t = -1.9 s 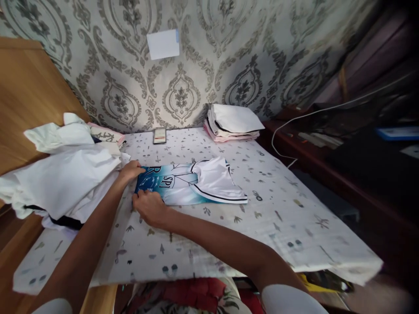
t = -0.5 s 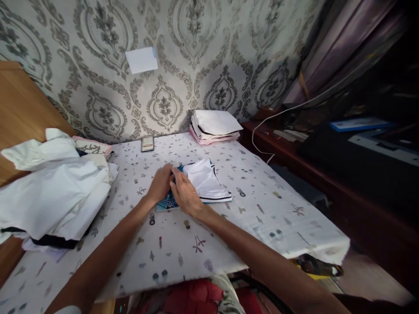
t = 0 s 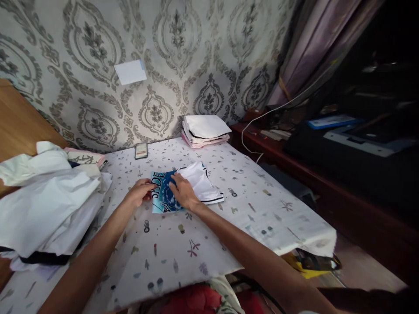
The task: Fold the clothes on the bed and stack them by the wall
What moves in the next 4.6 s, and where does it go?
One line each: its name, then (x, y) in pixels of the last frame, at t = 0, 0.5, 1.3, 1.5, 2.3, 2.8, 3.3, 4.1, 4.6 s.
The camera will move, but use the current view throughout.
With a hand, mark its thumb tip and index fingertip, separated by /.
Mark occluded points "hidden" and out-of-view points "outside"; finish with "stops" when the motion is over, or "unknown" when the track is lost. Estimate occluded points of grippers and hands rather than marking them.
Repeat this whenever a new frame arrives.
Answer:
blue and white printed jersey: (183, 188) (199, 189) (201, 186) (199, 183) (198, 184) (201, 187) stops
left hand: (160, 185)/(154, 184) (204, 173)/(200, 168) (198, 182)/(197, 172) (186, 168)/(187, 166) (181, 160)/(181, 163) (193, 197)/(187, 199) (186, 205)/(189, 199) (183, 210)/(189, 211) (183, 200)/(181, 204)
right hand: (170, 183)/(168, 175) (204, 169)/(200, 171) (207, 174)/(201, 164) (192, 195)/(189, 181) (193, 190)/(192, 179) (184, 175)/(181, 167) (184, 175)/(182, 167) (184, 175)/(182, 167) (189, 168)/(185, 166)

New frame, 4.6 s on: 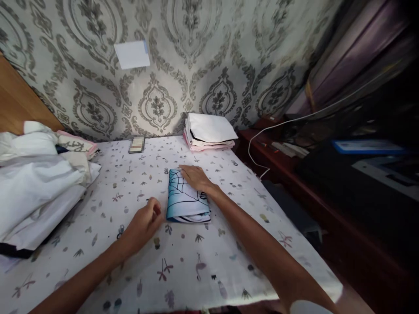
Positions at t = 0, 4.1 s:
blue and white printed jersey: (188, 196) (171, 119)
white T-shirt: (36, 194) (144, 197)
left hand: (163, 209)/(161, 213) (66, 151)/(74, 155)
right hand: (181, 172)/(178, 167) (227, 116)/(234, 111)

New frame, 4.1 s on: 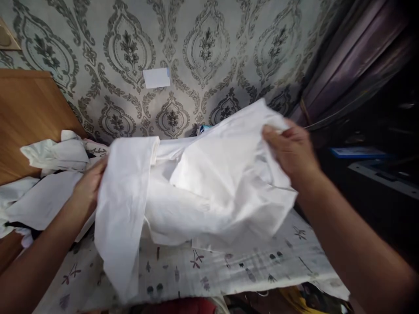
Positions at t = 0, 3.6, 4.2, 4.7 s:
white T-shirt: (196, 188) (209, 207) (205, 205) (193, 214)
left hand: (120, 154)/(121, 158) (225, 164)/(227, 159) (173, 235)/(177, 224) (157, 237)/(162, 235)
right hand: (255, 128)/(257, 125) (272, 203)/(271, 202) (268, 257)/(261, 256) (272, 230)/(269, 225)

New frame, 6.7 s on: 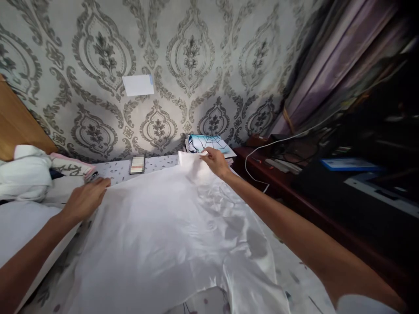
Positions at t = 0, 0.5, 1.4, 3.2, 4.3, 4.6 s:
white T-shirt: (170, 227) (167, 242) (179, 230) (166, 226) (180, 230) (173, 226)
left hand: (104, 188)/(109, 190) (111, 208)/(111, 210) (118, 187)/(118, 188) unknown
right hand: (202, 157)/(202, 158) (223, 186)/(218, 183) (229, 177)/(229, 173) (230, 181)/(229, 181) (179, 195)/(176, 188) (179, 196)/(175, 190)

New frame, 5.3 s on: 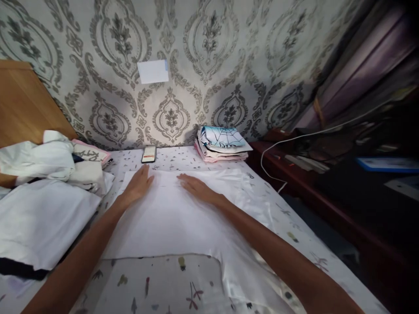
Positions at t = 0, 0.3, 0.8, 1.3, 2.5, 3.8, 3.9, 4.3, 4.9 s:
white T-shirt: (180, 214) (179, 215) (177, 216) (186, 217) (187, 217) (181, 196) (182, 196) (181, 196) (188, 194)
left hand: (150, 177)/(147, 166) (146, 187)/(143, 175) (124, 185)/(130, 189) (173, 178)/(174, 173) (132, 224)/(137, 209) (121, 194)/(119, 197) unknown
right hand: (182, 183)/(177, 177) (228, 169)/(224, 167) (231, 170)/(227, 167) (195, 189)/(191, 188) (257, 241)/(250, 223) (252, 209)/(260, 220) (252, 213)/(259, 219) (255, 227)/(252, 211) (270, 211)/(275, 222)

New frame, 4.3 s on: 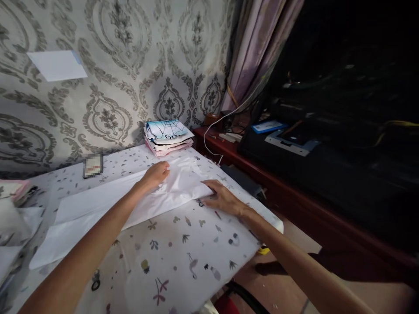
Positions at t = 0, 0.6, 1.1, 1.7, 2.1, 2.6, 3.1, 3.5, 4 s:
left hand: (167, 172)/(168, 169) (163, 165)/(160, 166) (163, 169)/(159, 169) (157, 175)/(156, 171) (173, 183)/(172, 175) (172, 186)/(170, 175) (96, 211)/(99, 200) (85, 224)/(93, 212) (84, 226)/(92, 212)
right hand: (202, 200)/(199, 188) (209, 183)/(214, 191) (209, 186)/(206, 182) (215, 183)/(209, 179) (213, 185)/(208, 177) (172, 171)/(174, 164) (160, 179)/(159, 172) (154, 182)/(148, 181) (154, 179)/(151, 179)

